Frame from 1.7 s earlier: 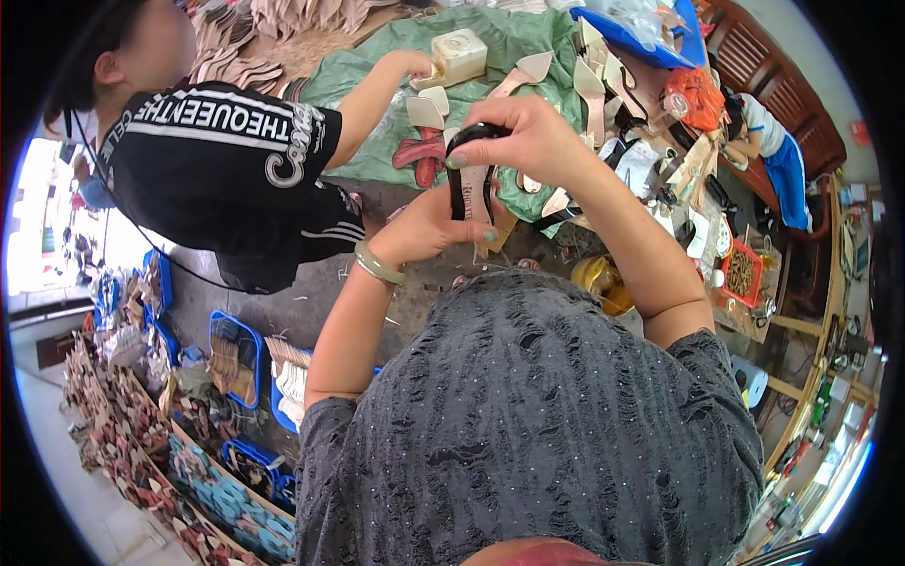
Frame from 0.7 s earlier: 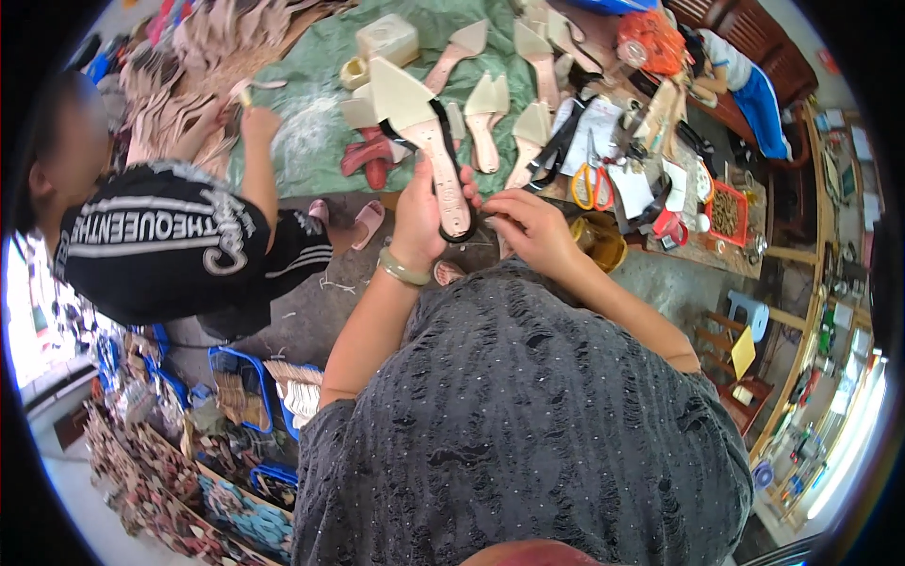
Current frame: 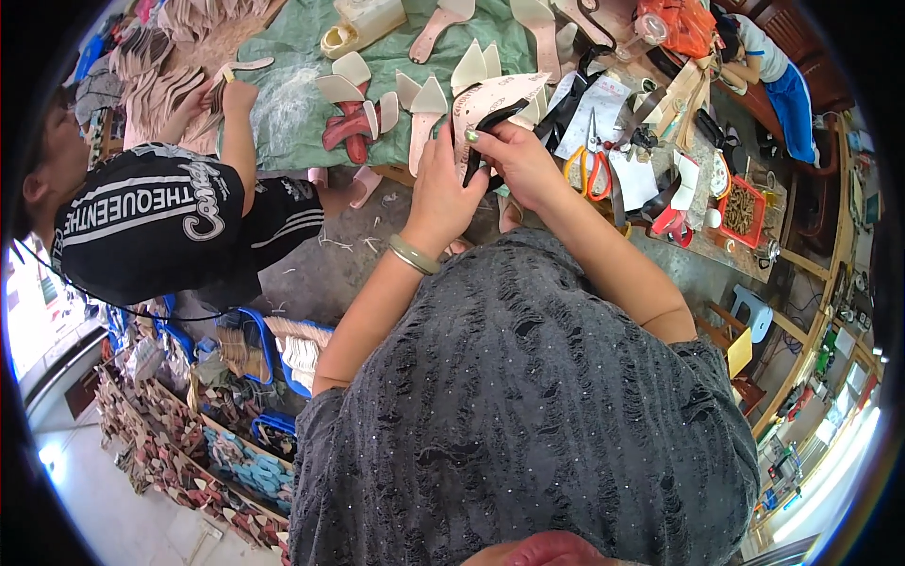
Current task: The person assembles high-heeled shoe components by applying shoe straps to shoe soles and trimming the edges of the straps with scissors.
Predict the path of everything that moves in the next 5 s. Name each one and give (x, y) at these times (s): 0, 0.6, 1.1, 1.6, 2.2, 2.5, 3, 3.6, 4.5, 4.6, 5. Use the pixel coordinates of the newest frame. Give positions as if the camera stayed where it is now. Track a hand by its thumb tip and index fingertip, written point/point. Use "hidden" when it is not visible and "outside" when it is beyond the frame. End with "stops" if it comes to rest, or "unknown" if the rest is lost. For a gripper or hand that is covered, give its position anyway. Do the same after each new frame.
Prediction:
pointed shoe sole with black edging: (481, 120) (488, 129) (540, 130) (640, 142) (608, 121) (604, 138) stops
long black strap: (566, 102) (566, 102) (566, 102) (566, 102) (566, 102) (566, 102) (555, 119) (555, 115) (420, 172) (396, 185) (399, 186)
left hand: (485, 172)/(450, 121) (452, 164)/(479, 167) (462, 185)/(476, 184) (433, 208)/(443, 200) (442, 210)/(453, 201) (435, 208)/(446, 200) (431, 215)/(440, 206) (434, 213)/(443, 202) (411, 179)/(404, 134) (347, 194)/(339, 149) (251, 242)/(246, 222)
right hand: (473, 136)/(465, 133) (480, 141)/(468, 107) (486, 146)/(477, 133) (607, 156)/(635, 150) (590, 148)/(627, 131) (553, 154)/(556, 136) (530, 155)/(532, 149) (548, 121)/(558, 108) (446, 156)/(406, 100) (456, 168)/(440, 145) (598, 156)/(597, 156)

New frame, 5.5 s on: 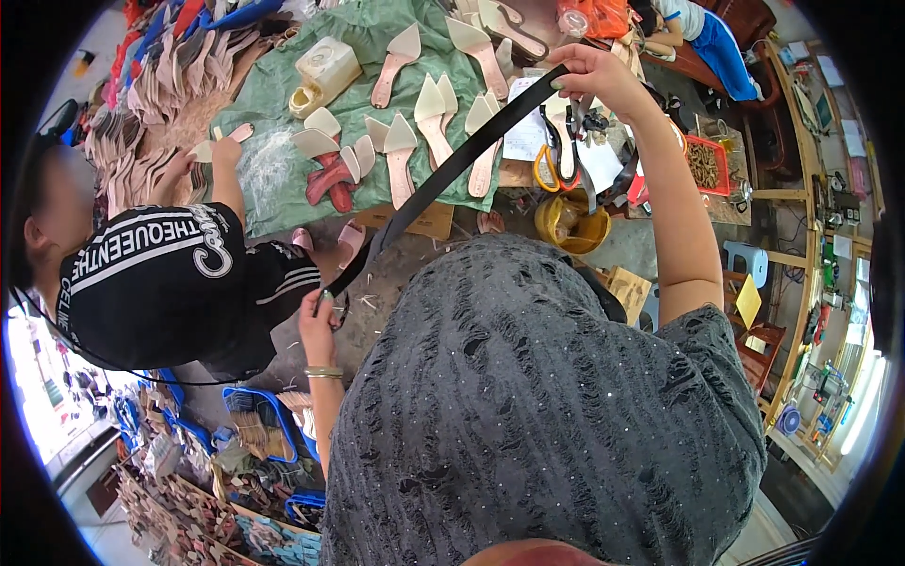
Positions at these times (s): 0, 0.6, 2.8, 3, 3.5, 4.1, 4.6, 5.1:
pink shoe sole with cream pointed toe: (482, 55) (482, 55) (493, 35) (497, 30) (488, 37) (444, 187) (326, 253) (301, 315)
long black strap: (445, 174) (507, 169) (401, 146) (405, 138) (427, 153) (421, 137) (384, 152) (331, 262)
left hand: (328, 299)/(325, 291) (395, 277)/(388, 258) (412, 191)/(406, 172) (421, 177)/(414, 162) (454, 183)/(440, 167) (432, 196)/(427, 163) (286, 247)/(329, 204) (250, 290)/(294, 235)
right hand: (559, 80)/(547, 64) (649, 161)/(650, 89) (494, 84)/(492, 68) (497, 71)/(493, 55) (509, 86)/(495, 69) (470, 150)/(457, 153) (392, 149)/(380, 137) (317, 229)/(310, 223)

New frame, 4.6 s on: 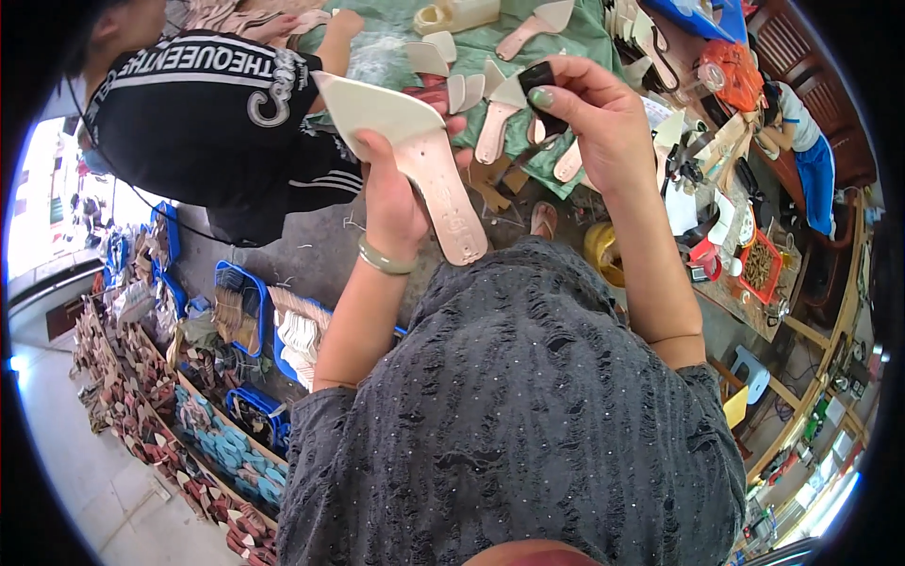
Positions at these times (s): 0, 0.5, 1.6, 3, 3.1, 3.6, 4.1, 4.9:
pink shoe sole with cream pointed toe: (421, 158) (380, 189) (386, 174) (477, 97) (479, 95) (500, 101) (496, 120) (518, 109)
long black strap: (540, 88) (433, 159) (435, 187) (522, 102) (523, 103) (534, 110) (534, 162) (559, 144)
left hand: (369, 135)/(435, 114) (307, 162)/(385, 126) (322, 164)/(394, 106) (381, 43)/(488, 10) (381, 44)/(491, 13) (425, 44)/(526, 23) (407, 54)/(546, 42) (495, 50)/(576, 67)
right hand: (538, 92)/(530, 74) (419, 131)/(412, 121) (427, 162)/(424, 138) (545, 120)/(525, 131) (542, 123)/(519, 125) (533, 144)/(526, 147) (536, 122)/(523, 129) (529, 69)/(545, 92)

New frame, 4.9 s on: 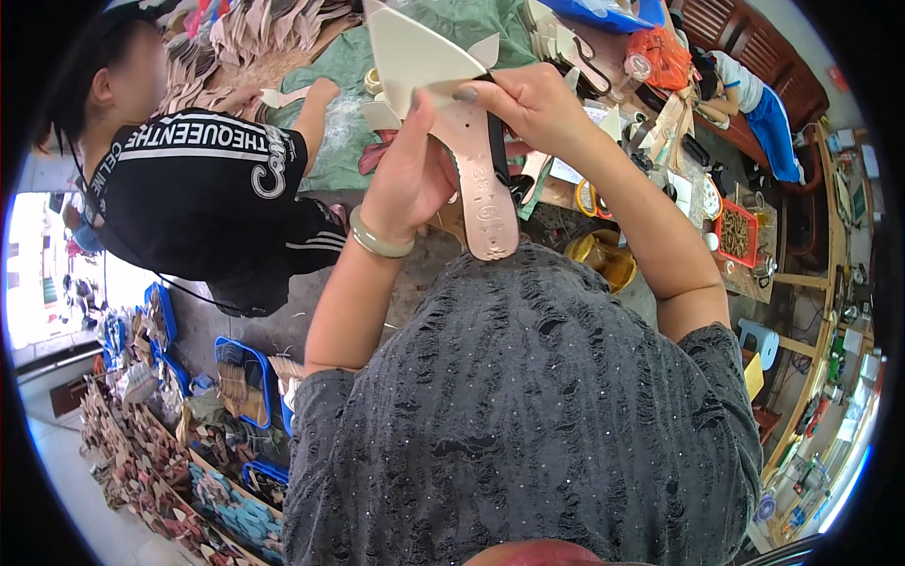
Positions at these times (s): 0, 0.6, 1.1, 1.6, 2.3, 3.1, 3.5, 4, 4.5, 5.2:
pink shoe sole with cream pointed toe: (458, 127) (366, 127) (363, 118) (474, 149) (491, 105) (499, 93) (502, 112) (476, 121) (464, 132) (460, 122)
long black strap: (498, 149) (444, 139) (457, 145) (468, 134) (547, 36) (469, 50) (469, 60) (453, 100) (429, 62) (454, 79)
left hand: (429, 84)/(494, 84) (387, 106)/(403, 92) (373, 97)/(393, 76) (467, 130)/(459, 109) (530, 80)/(519, 72) (460, 50)/(471, 43) (486, 67)/(489, 63) (437, 65)/(422, 54) (441, 67)/(429, 52) (468, 104)/(462, 98)
right hand: (461, 96)/(479, 112) (474, 137)/(463, 119) (481, 156)/(472, 149) (504, 127)/(510, 120) (584, 10)/outside (505, 85)/(496, 70) (488, 102)/(485, 96) (491, 122)/(481, 107) (471, 130)/(470, 121) (484, 120)/(477, 112)

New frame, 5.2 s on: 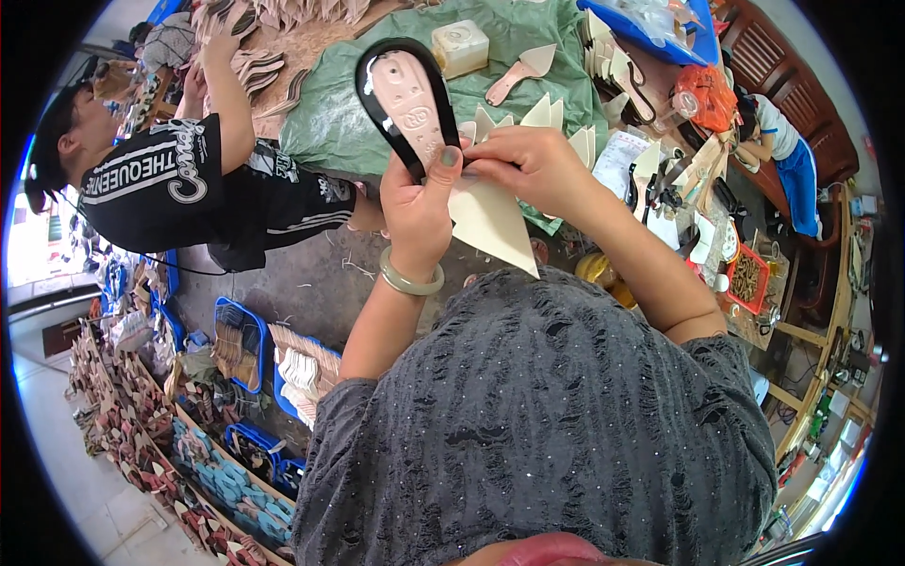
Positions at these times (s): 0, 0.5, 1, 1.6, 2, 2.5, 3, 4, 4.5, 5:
pink shoe sole with cream pointed toe: (445, 170) (435, 168) (450, 176) (460, 203) (426, 243) (450, 208) (477, 193) (484, 210) (474, 208) (475, 211)
long black strap: (445, 113) (457, 156) (473, 167) (475, 187) (423, 195) (495, 194) (534, 121) (567, 167) (559, 169) (554, 171)
scissors with orange and yellow handles: (619, 223) (619, 223) (619, 223) (619, 223) (619, 223) (619, 223) (619, 223) (619, 223) (621, 231) (635, 270)
left hand: (454, 152)/(451, 139) (440, 161)/(447, 147) (450, 169)/(458, 162) (474, 208)/(481, 178) (449, 257)/(464, 215) (424, 229)/(448, 212) (469, 195)/(492, 164) (478, 209)/(476, 189) (473, 208)/(473, 186) (472, 211)/(467, 186)
right hand: (477, 166)/(471, 155) (490, 152)/(477, 151) (507, 179)/(499, 175) (495, 211)/(490, 206) (463, 228)/(455, 221) (534, 202)/(513, 173) (640, 97)/(628, 73) (609, 187)/(638, 183) (614, 235)/(627, 220) (627, 287)/(641, 256)

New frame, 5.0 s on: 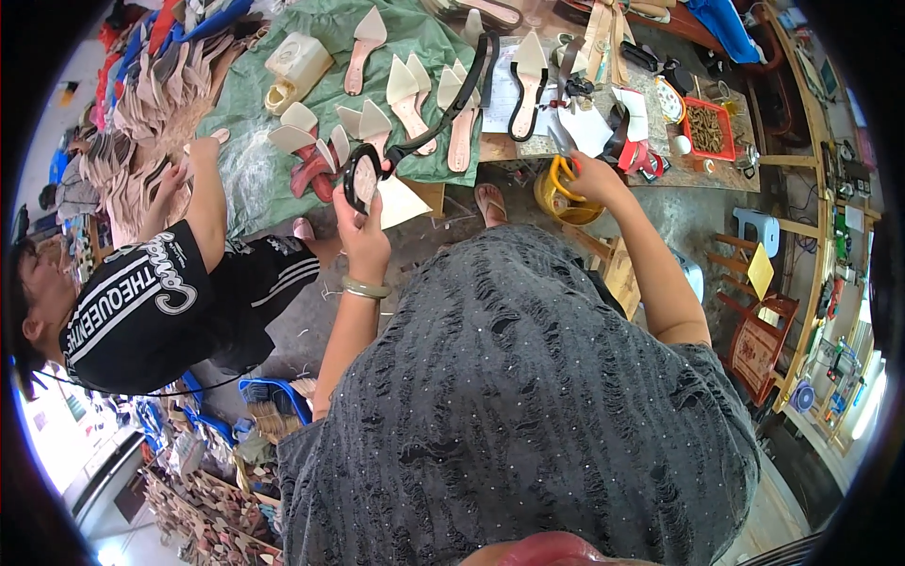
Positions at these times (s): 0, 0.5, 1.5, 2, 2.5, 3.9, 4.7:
pink shoe sole with cream pointed toe: (379, 191) (383, 200) (342, 195) (316, 219) (327, 206) (328, 181) (310, 154)
scissors with orange and yellow handles: (564, 166) (474, 201) (440, 183) (491, 183) (474, 150) (443, 162) hidden
left hand: (376, 193)/(361, 174) (389, 187)/(365, 168) (351, 191)/(348, 171) (330, 209)/(337, 185) (352, 200)/(363, 179) (257, 118)/(311, 105) (250, 146)/(306, 113)
right hand: (574, 186)/(575, 151) (478, 232)/(466, 190) (439, 208)/(446, 186) (485, 188)/(502, 169) (480, 153)/(490, 145) (299, 104)/(279, 100) (386, 176)/(353, 166)

